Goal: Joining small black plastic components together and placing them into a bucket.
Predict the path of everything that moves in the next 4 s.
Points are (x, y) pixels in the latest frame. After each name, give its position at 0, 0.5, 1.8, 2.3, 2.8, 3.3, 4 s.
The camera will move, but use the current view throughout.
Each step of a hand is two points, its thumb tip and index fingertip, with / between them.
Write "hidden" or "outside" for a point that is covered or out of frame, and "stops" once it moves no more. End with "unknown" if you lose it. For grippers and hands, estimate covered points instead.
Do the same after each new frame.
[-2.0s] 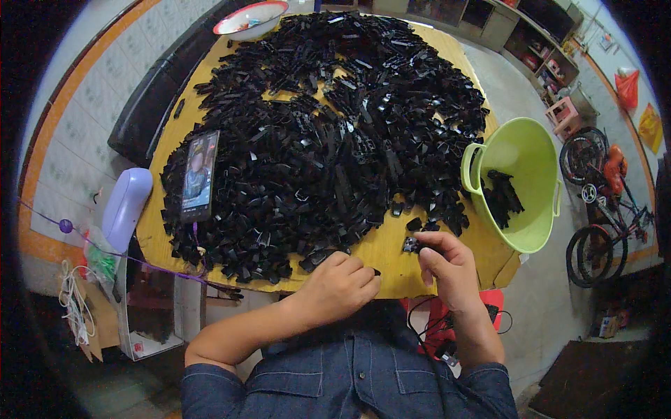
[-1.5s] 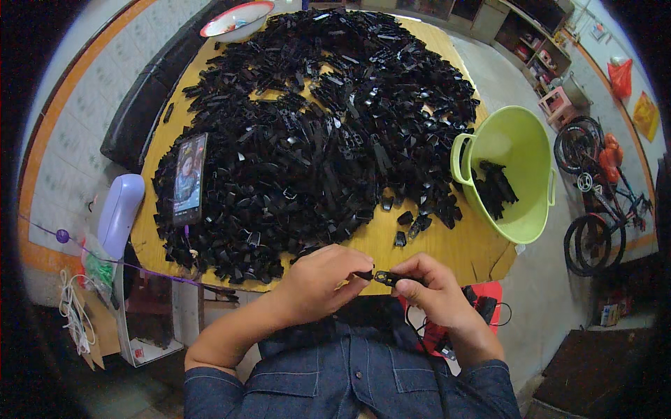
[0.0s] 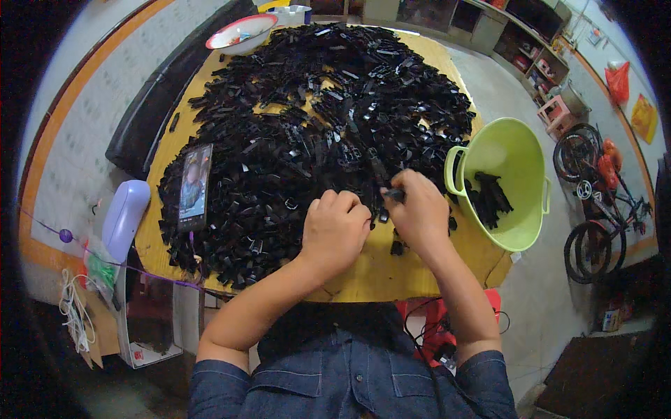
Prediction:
bunch of black plastic clips: (393, 194) (372, 178) (387, 298) (419, 276) (448, 254) (380, 217) (404, 250)
left hand: (363, 223)/(364, 217) (334, 224)/(334, 218) (344, 259)/(348, 247) (388, 262)/(398, 240) (395, 258)/(395, 247) (375, 283)/(377, 277) (341, 260)/(340, 251)
right hand: (392, 195)/(399, 186) (379, 184)/(385, 177) (384, 289)/(375, 266) (371, 310)/(373, 303) (430, 248)/(434, 233) (379, 223)/(372, 204) (408, 247)/(401, 231)

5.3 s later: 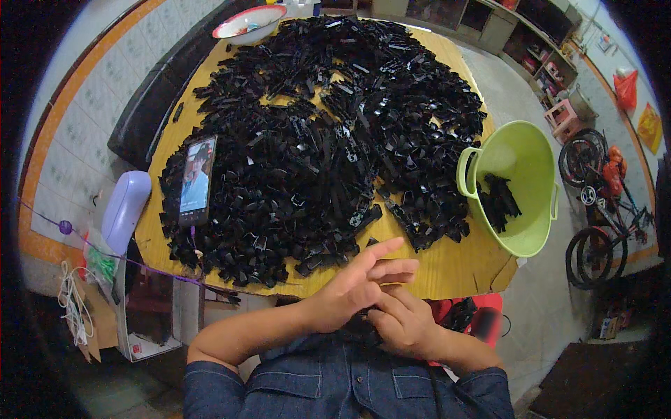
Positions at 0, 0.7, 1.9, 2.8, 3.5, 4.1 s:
bunch of black plastic clips: hidden (403, 222) (414, 301) (472, 254) hidden hidden
black plastic strip: (402, 221) hidden (392, 273) hidden hidden hidden
black plastic strip: hidden hidden hidden hidden (410, 229) (383, 277)
left hand: (372, 279)/(395, 239) (371, 251)/(378, 239) (367, 281)/(376, 261) (418, 245)/(414, 230) (358, 256)/(357, 248) (359, 285)/(355, 279)
right hand: (374, 326)/(375, 316) (414, 230)/(417, 220) (407, 291)/(408, 278) (463, 255)/(468, 234) (411, 242)/(419, 239) (405, 293)/(396, 281)

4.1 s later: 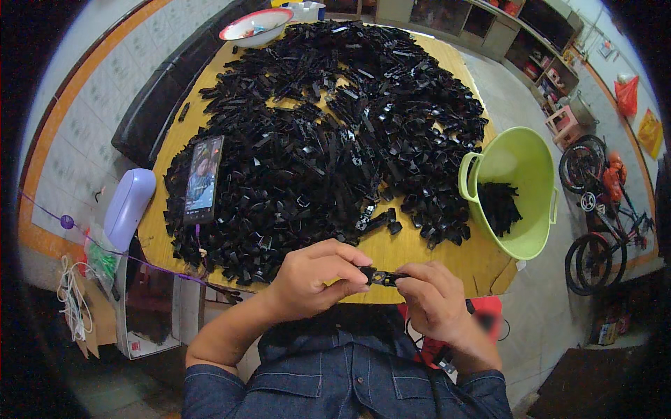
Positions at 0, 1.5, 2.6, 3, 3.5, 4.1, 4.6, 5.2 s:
black plastic strip: hidden (393, 247) (383, 256) (371, 278) hidden hidden hidden hidden
bunch of black plastic clips: hidden (420, 267) (406, 293) (395, 312) (407, 273) (418, 232) (418, 253) (415, 310)
black plastic strip: hidden hidden hidden hidden hidden hidden (389, 237) (383, 275)
small black plastic cap: hidden hidden hidden hidden hidden hidden (353, 259) (359, 274)
left hand: (363, 285)/(359, 279) (367, 231)/(368, 214) unknown
right hand: (407, 294)/(399, 281) (417, 261)/(411, 242) (393, 275)/(393, 244) (384, 292)/(380, 267) (379, 324)/(375, 306) (415, 235)/(412, 222) (411, 247)/(407, 236) (395, 289)/(401, 281)

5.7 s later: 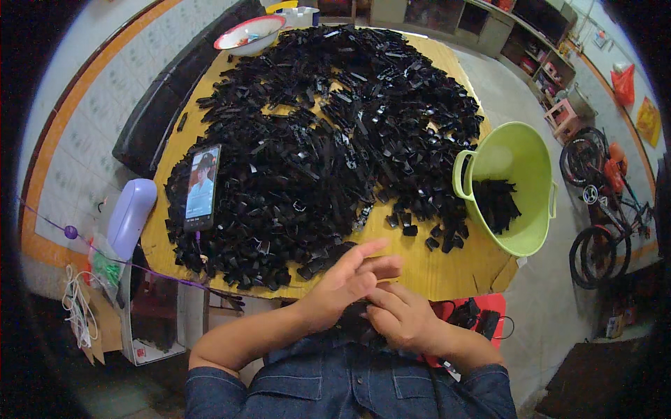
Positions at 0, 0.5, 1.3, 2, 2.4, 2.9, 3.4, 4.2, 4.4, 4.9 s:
bunch of black plastic clips: (408, 309) (404, 309) (399, 297) (393, 282) (381, 300) (439, 254) hidden hidden hidden hidden
black plastic strip: hidden hidden hidden (367, 245) (372, 260) hidden hidden hidden hidden hidden
left hand: (369, 272)/(384, 239) (417, 252)/(422, 240) (330, 217)/(328, 200) (342, 232)/(335, 221) (354, 246)/(350, 218) (372, 206)/(386, 187) (349, 267)/(348, 259) (374, 291)/(367, 285) (365, 290)/(364, 281) (357, 293)/(358, 285)
right hand: (368, 319)/(369, 312) (408, 317)/(405, 293) (378, 219)/(372, 213) (387, 271)/(385, 248) (386, 281)/(381, 262) (444, 255)/(442, 236) (400, 212)/(399, 193) (348, 196)/(359, 195) (354, 203)/(364, 202) (350, 214)/(363, 209)

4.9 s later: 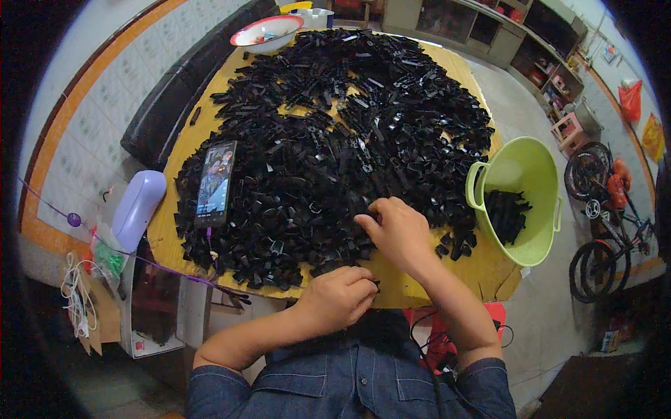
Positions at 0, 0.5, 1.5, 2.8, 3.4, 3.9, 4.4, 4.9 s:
black plastic strip: hidden (383, 256) (381, 295) hidden hidden hidden hidden hidden
small black plastic cap: (376, 284) (359, 264) hidden hidden hidden hidden hidden hidden
black plastic strip: hidden hidden hidden (397, 221) (381, 264) (382, 281) hidden hidden
small black plastic cap: hidden hidden hidden hidden (358, 262) (359, 279) hidden hidden
bunch of black plastic clips: hidden hidden hidden (415, 246) (409, 301) (423, 286) (434, 273) (399, 207)
left hand: (367, 297)/(369, 290) (353, 280)/(353, 273) (372, 312)/(383, 274) (346, 249)/(348, 239) (357, 275)/(345, 215) (370, 286)/(375, 234) (410, 234)/(419, 221) (396, 275)/(394, 265)
right hand: (363, 219)/(376, 215) (391, 244)/(396, 221) (388, 302)/(393, 291) (388, 249)/(393, 236) (394, 282)/(392, 267) (391, 294)/(388, 286) (432, 280)/(429, 258) (406, 214)/(403, 197)

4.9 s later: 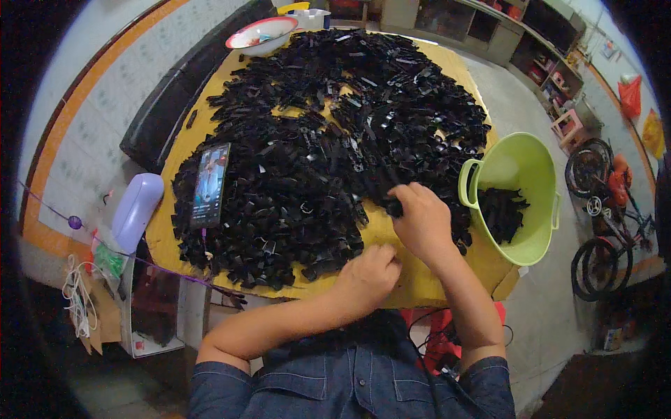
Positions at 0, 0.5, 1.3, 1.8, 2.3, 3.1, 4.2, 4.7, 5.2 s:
bunch of black plastic clips: (393, 206) (388, 185) (411, 304) (401, 311) (397, 305) (367, 209) (402, 251) (406, 266) (395, 291)
black plastic strip: hidden hidden hidden hidden hidden hidden (390, 246) (386, 249) (379, 262)
left hand: (390, 275)/(388, 265) (386, 271)/(387, 257) (357, 246)/(353, 230) (368, 267)/(366, 241) (387, 254)/(390, 227) (375, 281)/(372, 278) (357, 275)/(356, 265) (350, 242)/(348, 235) (352, 251)/(342, 239)
right hand: (400, 213)/(396, 196) (387, 195)/(387, 174) (399, 288)/(400, 272) (398, 300)/(393, 284) (402, 300)/(392, 281) (369, 221)/(376, 205) (411, 245)/(404, 235) (387, 261)/(396, 253) (392, 277)/(393, 266)

